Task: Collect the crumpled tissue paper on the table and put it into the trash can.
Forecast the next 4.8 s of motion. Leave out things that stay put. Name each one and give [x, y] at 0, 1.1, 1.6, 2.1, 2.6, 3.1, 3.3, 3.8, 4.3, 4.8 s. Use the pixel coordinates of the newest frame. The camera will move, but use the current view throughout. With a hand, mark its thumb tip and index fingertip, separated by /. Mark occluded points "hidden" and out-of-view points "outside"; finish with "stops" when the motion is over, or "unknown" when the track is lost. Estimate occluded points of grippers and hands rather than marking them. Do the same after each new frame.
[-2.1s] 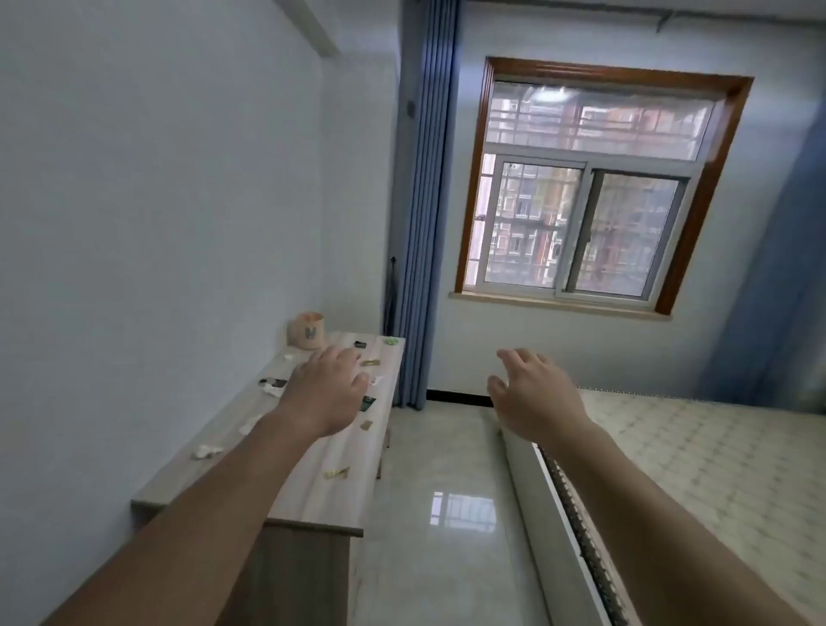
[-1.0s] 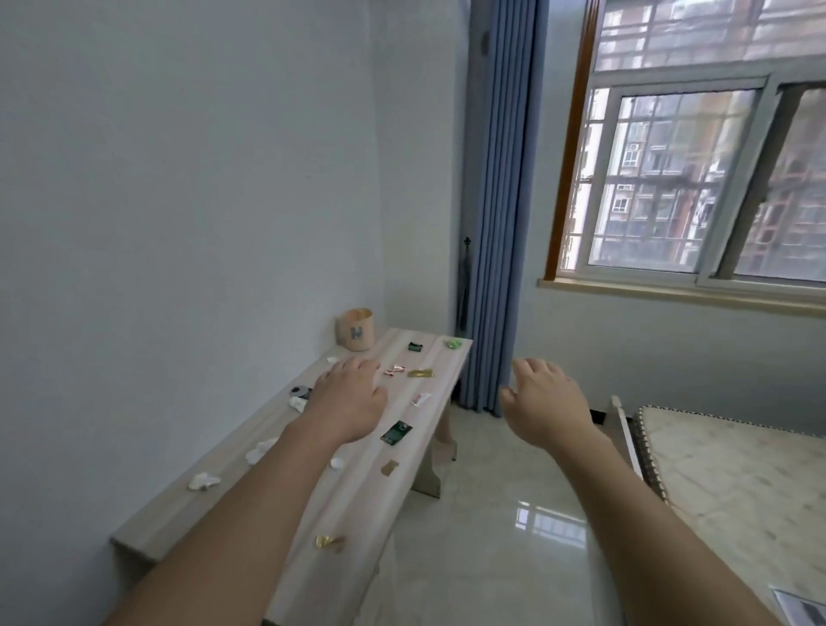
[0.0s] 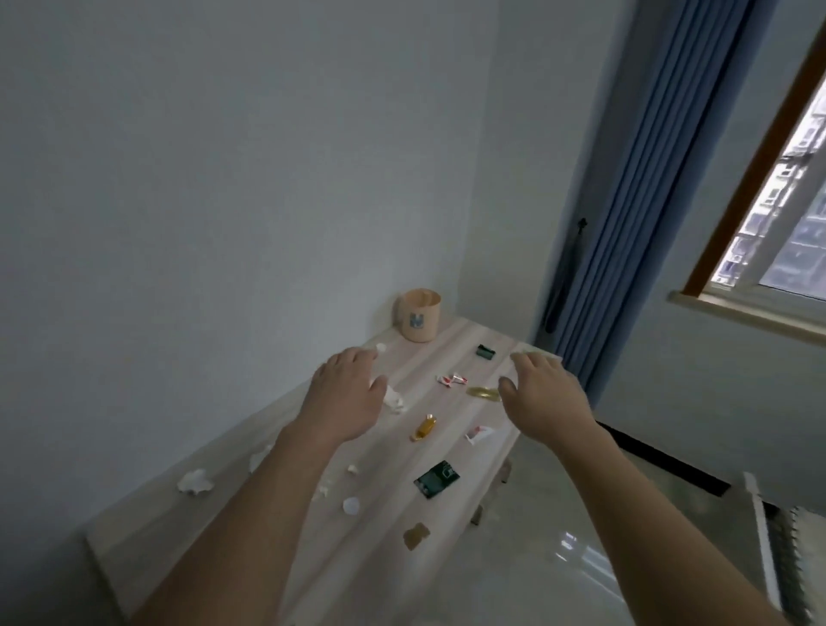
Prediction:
brown cardboard scrap: [416, 536] [416, 536] [416, 536] [416, 536] [406, 530] [392, 514] [381, 508] hidden hidden hidden
white bottle cap: [351, 506] [351, 506] [351, 506] [351, 506] [351, 506] [351, 506] [351, 506] [351, 506] [346, 504] [330, 485]
left hand: [382, 374]/[374, 352] [303, 559]/[274, 549] [309, 620]/[285, 607] outside/[305, 622] [311, 618]/outside [289, 617]/[289, 606] [288, 591]/[270, 595] [270, 561]/[242, 547] [257, 549]/[241, 541] [252, 534]/[242, 542]
right hand: [504, 374]/[514, 355] [399, 468]/[387, 450] [407, 517]/[408, 509] [412, 539]/[411, 525] [410, 536]/[413, 524] [401, 519]/[395, 516] [390, 509]/[378, 511] [350, 512]/[348, 485] [343, 512]/[341, 500] [328, 492]/[332, 484]

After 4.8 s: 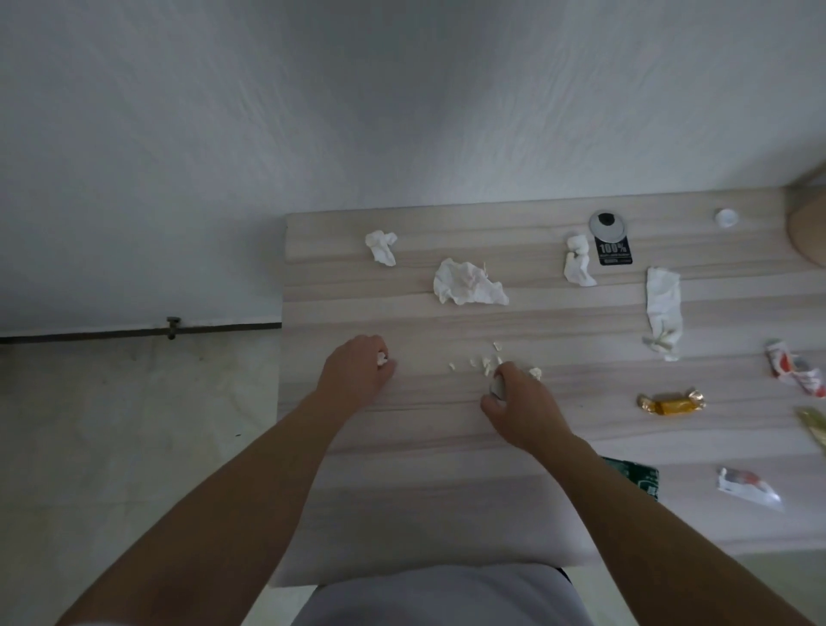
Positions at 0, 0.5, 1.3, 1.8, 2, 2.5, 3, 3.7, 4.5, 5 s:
small white tissue ball: [382, 359] [381, 302] hidden hidden hidden hidden hidden hidden hidden hidden
white bottle cap: [497, 386] [496, 314] hidden hidden hidden hidden hidden hidden hidden hidden
small crumpled white tissue: [381, 247] [381, 247] [401, 264] [398, 286] [398, 288] [397, 291] [379, 325] [437, 445] outside outside
large crumpled white tissue: [469, 284] [469, 284] [456, 283] [456, 286] [458, 282] [461, 279] [466, 317] [578, 459] outside outside
left hand: [393, 361]/[383, 358] [385, 308]/[386, 286] [404, 272]/[395, 257] [397, 288]/[391, 281] [396, 290]/[390, 284] [396, 293]/[387, 286] [380, 329]/[369, 318] [442, 459]/[430, 437] outside outside
right hand: [488, 395]/[499, 389] [490, 321]/[493, 310] [452, 296]/[468, 272] [466, 298]/[474, 289] [470, 294]/[477, 284] [475, 291]/[480, 280] [480, 339]/[491, 326] [597, 501]/[614, 480] outside outside

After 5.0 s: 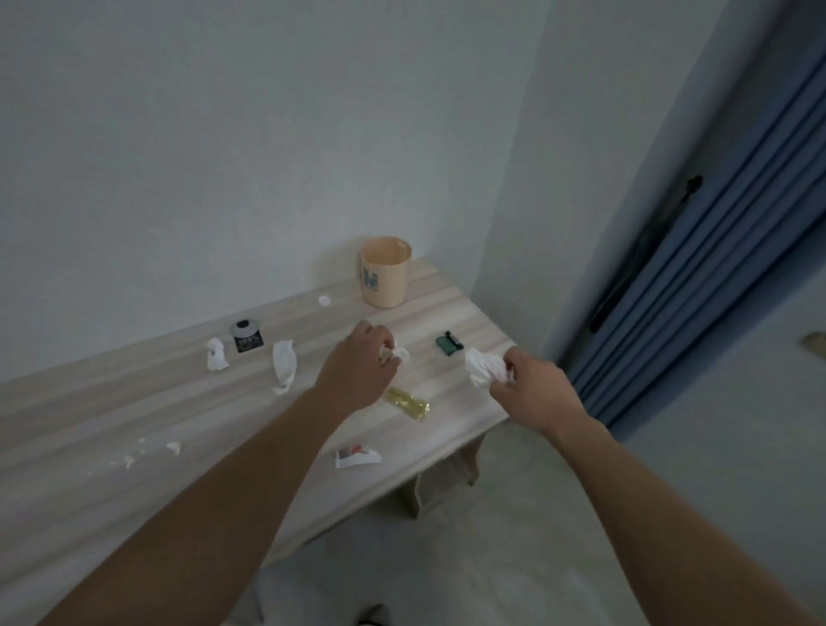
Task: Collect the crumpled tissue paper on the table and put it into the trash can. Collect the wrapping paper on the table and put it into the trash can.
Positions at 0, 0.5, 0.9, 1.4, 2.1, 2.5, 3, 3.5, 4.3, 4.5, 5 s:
small crumpled white tissue: [396, 354] [419, 279] [416, 250] [407, 222] [404, 238] [402, 247] hidden hidden hidden hidden hidden
large crumpled white tissue: [485, 367] [502, 282] [485, 241] [468, 218] [457, 225] [439, 216] [387, 225] [380, 243] [392, 252] [392, 252] hidden
left hand: [397, 355]/[390, 347] [416, 279]/[412, 274] [409, 249]/[410, 243] [400, 220]/[401, 216] [401, 231]/[386, 216] [376, 228]/[359, 215] [325, 240]/[304, 228] [321, 247]/[301, 235] [327, 247]/[305, 234] [334, 252]/[313, 240] [364, 275]/[345, 261]
right hand: [498, 381]/[506, 376] [509, 293]/[517, 289] [489, 251]/[491, 246] [474, 227]/[477, 223] [461, 231]/[464, 229] [444, 223]/[448, 221] [395, 231]/[391, 224] [386, 238]/[382, 226] [391, 225]/[386, 208] [402, 224]/[398, 208] [439, 253]/[438, 235]

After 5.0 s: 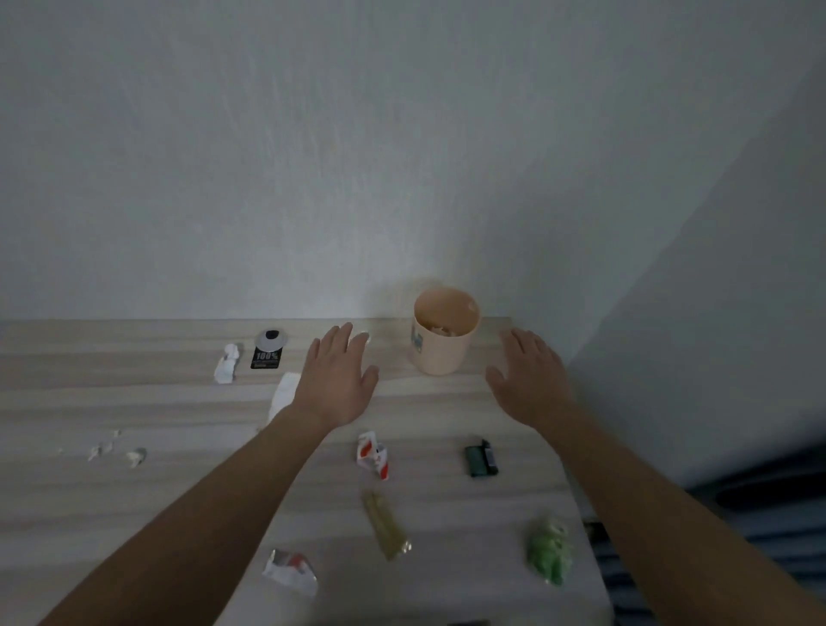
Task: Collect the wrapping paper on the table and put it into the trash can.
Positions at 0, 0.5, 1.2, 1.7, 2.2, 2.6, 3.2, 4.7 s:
long gold wrapper: [386, 524] [386, 524] [386, 524] [394, 552] hidden hidden hidden hidden
crumpled light green wrapper: [549, 551] [549, 551] [549, 551] [538, 554] [524, 547] [508, 512] hidden hidden
left hand: [373, 364]/[362, 333] [394, 457]/[378, 420] [404, 539]/[392, 504] [405, 553]/[403, 543] [389, 540]/[394, 529] [369, 499]/[378, 484] [388, 470]/[366, 434] [379, 456]/[389, 440]
right hand: [491, 367]/[506, 335] [540, 464]/[551, 420] [539, 569]/[546, 515] [539, 565]/[536, 542] [525, 552]/[524, 546] [519, 522]/[507, 516] [470, 480]/[490, 450] [479, 462]/[477, 455]

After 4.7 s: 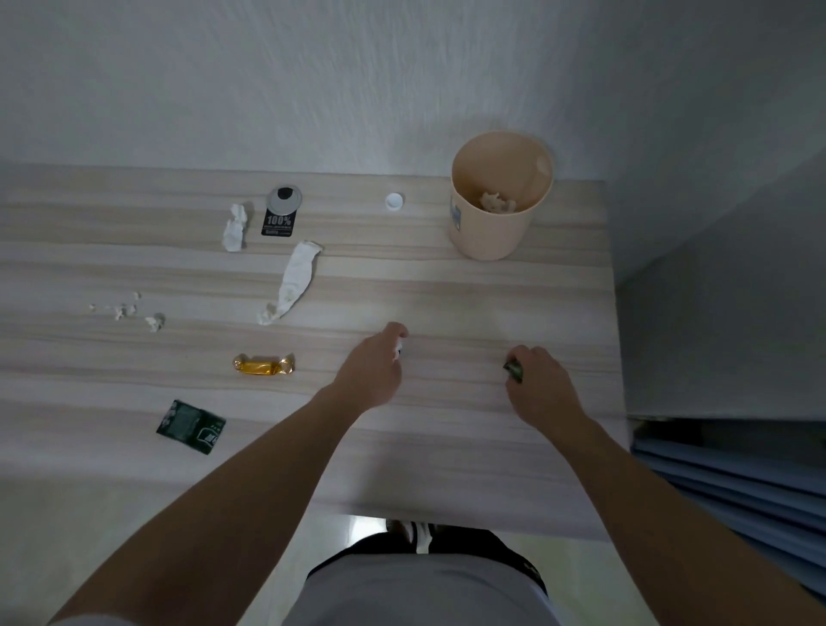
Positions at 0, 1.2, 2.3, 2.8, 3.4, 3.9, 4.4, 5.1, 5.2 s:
crumpled red and white wrapper: [399, 347] [200, 421] [205, 431] [188, 421] [191, 398] [238, 359] [281, 288] [455, 161] [479, 152]
small dark green wrapper: [514, 369] [354, 437] [304, 451] [298, 446] [323, 430] [410, 388] [471, 304] [616, 246] [630, 241]
flat dark green packet: [191, 426] hidden [224, 422] [225, 414] [232, 394] [278, 346] [321, 281] [465, 170] [483, 159]
flat white wrapper with red mark: [295, 454] [295, 454] [280, 449] [275, 443] [297, 431] [383, 394] [448, 308] [609, 240] [625, 234]
left hand: [390, 356]/[404, 339] [196, 438]/[196, 411] [196, 441]/[197, 429] [174, 425]/[179, 419] [179, 404]/[191, 395] [242, 373]/[236, 362] [285, 304]/[279, 286] [468, 187]/[463, 156] [491, 177]/[487, 133]
right hand: [512, 377]/[511, 367] [328, 449]/[342, 421] [276, 455]/[289, 447] [278, 451]/[283, 458] [302, 441]/[299, 432] [387, 401]/[400, 409] [450, 321]/[464, 323] [607, 249]/[624, 258] [621, 243]/[641, 252]

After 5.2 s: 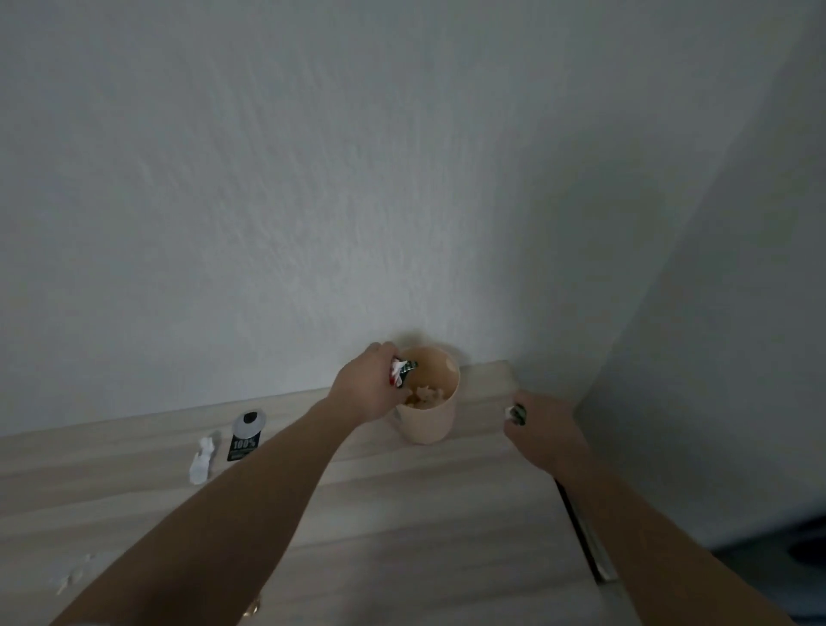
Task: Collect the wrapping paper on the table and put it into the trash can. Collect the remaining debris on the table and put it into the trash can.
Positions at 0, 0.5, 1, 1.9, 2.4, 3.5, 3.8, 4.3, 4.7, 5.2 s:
crumpled red and white wrapper: [398, 373] [420, 366] hidden hidden hidden hidden hidden hidden hidden hidden
small dark green wrapper: [519, 414] [533, 412] [532, 416] [422, 353] [410, 366] hidden hidden hidden hidden hidden
flat dark green packet: [407, 369] [418, 357] [412, 400] [412, 400] [412, 400] hidden hidden hidden hidden hidden
flat white wrapper with red mark: [510, 413] [526, 408] [524, 413] [409, 353] hidden hidden hidden hidden hidden hidden
white bottle cap: [345, 407] [345, 407] [345, 407] [345, 407] [345, 407] [345, 407] [345, 407] [345, 407] [344, 416] [342, 428]
left hand: [409, 390]/[399, 363] [436, 384]/[418, 339] [434, 385]/[412, 335] [299, 384]/[289, 359] [298, 386]/[288, 361] [222, 440]/[209, 412] [183, 452]/[173, 425] [186, 450]/[184, 427] [201, 469]/[207, 449] [204, 454]/[199, 460]
right hand: [510, 419]/[525, 424] [526, 415]/[541, 418] [525, 421]/[540, 424] [415, 363]/[421, 355] [397, 378]/[406, 331] [352, 395]/[363, 357] [316, 413]/[328, 380] [315, 424]/[327, 400] [330, 427]/[334, 408] [336, 431]/[339, 425]

